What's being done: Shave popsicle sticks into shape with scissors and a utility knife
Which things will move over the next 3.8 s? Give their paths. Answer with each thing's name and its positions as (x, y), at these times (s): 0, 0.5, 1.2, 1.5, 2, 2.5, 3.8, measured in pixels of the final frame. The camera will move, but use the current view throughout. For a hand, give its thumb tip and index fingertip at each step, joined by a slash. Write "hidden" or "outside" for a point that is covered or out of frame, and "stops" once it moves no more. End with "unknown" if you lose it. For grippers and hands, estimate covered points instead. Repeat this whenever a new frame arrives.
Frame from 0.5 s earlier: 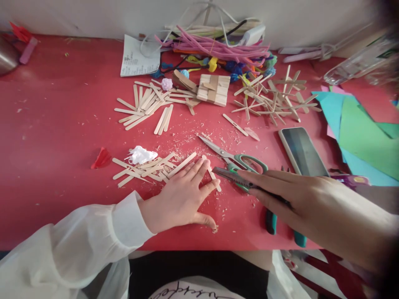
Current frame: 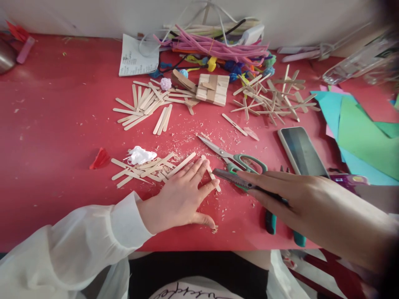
green and black utility knife: hidden (251, 182) (251, 180) (251, 179) (251, 178) (248, 202) (262, 212)
wooden popsicle stick: (212, 176) (212, 176) (212, 176) (212, 176) (211, 175) (212, 186) (212, 187)
left hand: (217, 229)/(217, 180) (217, 231)/(217, 179) (217, 228)/(216, 180) (217, 229)/(216, 180) (217, 228)/(217, 179) (209, 211)/(210, 192) (214, 222)/(211, 189)

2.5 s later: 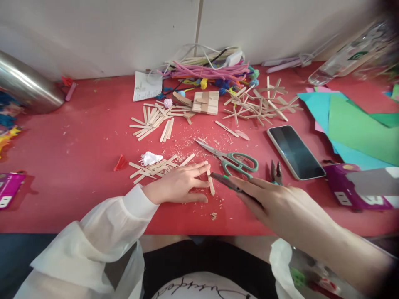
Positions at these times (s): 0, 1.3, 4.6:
green and black utility knife: (238, 189) (252, 198) hidden
left hand: (207, 199)/(209, 186) (213, 208)/(209, 182) (210, 228)/(216, 189)
right hand: (246, 192)/(232, 179) (254, 202)/(242, 187) unknown

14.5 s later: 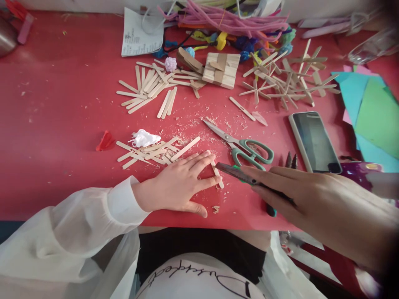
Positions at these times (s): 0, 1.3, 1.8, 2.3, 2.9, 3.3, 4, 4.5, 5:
green and black utility knife: (256, 182) (258, 179) (260, 176) (259, 178) (256, 190) (263, 183) (261, 185) (263, 179) (261, 181)
right hand: (270, 186)/(239, 172) (267, 184)/(241, 167) (259, 178)/(248, 166) (256, 183)/(239, 173) (268, 190)/(240, 175) (272, 182)/(245, 171) (271, 186)/(238, 171) (265, 180)/(243, 173) (266, 181)/(243, 175)

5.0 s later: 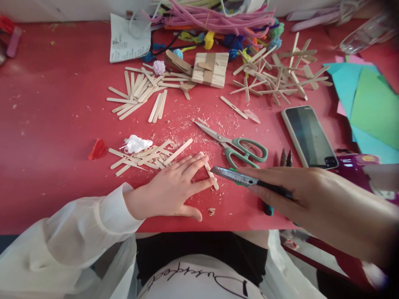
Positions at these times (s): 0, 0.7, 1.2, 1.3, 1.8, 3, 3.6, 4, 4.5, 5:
green and black utility knife: (253, 182) (252, 183) (251, 182) (252, 183) (250, 183) (252, 185) (252, 171) (260, 174) (271, 178) (217, 126)
wooden popsicle stick: (210, 174) (210, 173) (210, 173) (210, 173) (210, 173) (210, 173) (210, 173) (210, 174) (204, 176) (190, 121)
right hand: (257, 182)/(236, 177) (258, 181)/(231, 171) (256, 181)/(228, 169) (257, 182)/(229, 170) (258, 184)/(228, 171) (260, 186)/(234, 175) (247, 173)/(234, 171) unknown

